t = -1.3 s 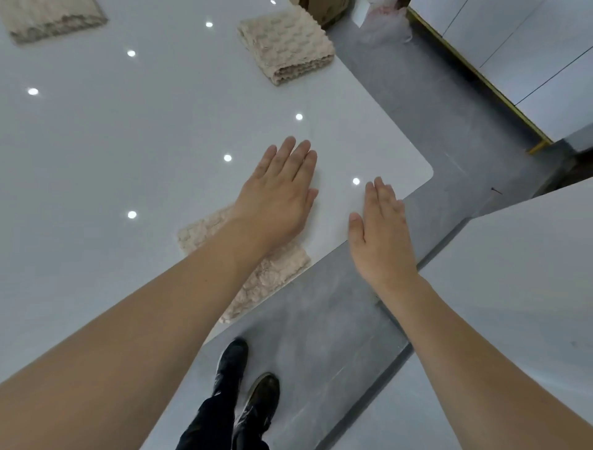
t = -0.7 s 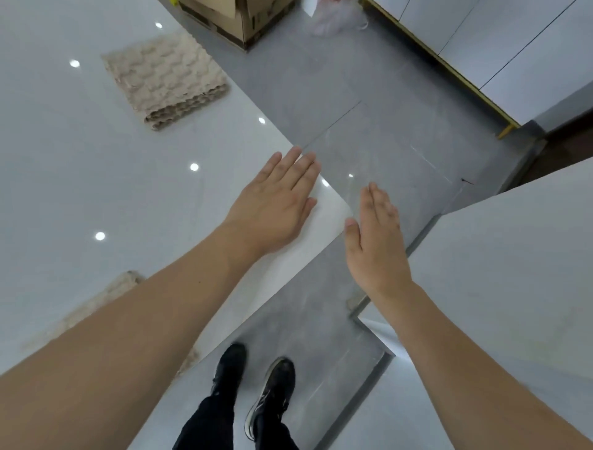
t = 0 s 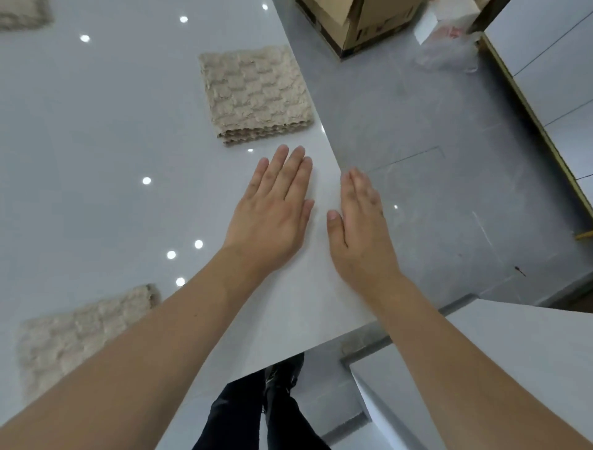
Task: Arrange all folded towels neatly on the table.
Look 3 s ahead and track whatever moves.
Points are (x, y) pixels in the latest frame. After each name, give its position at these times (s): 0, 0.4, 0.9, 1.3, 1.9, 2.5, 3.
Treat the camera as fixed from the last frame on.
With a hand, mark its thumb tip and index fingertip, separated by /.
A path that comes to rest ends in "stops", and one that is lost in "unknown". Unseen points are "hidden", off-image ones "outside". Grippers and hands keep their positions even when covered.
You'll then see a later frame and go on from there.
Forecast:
folded beige textured towel: (257, 94) (257, 94) (258, 93) (265, 95) (261, 102) (261, 101) (265, 106)
left hand: (310, 195)/(301, 157) (246, 166)/(226, 131) (209, 66)/(181, 45) (226, 65)/(200, 43) (205, 78)/(199, 58) (256, 51)/(277, 47) (254, 62)/(275, 47)
right hand: (336, 209)/(347, 173) (291, 170)/(295, 131) (284, 70)/(292, 43) (280, 71)/(287, 55) (310, 90)/(324, 73) (287, 87)/(323, 87) (273, 105)/(315, 92)

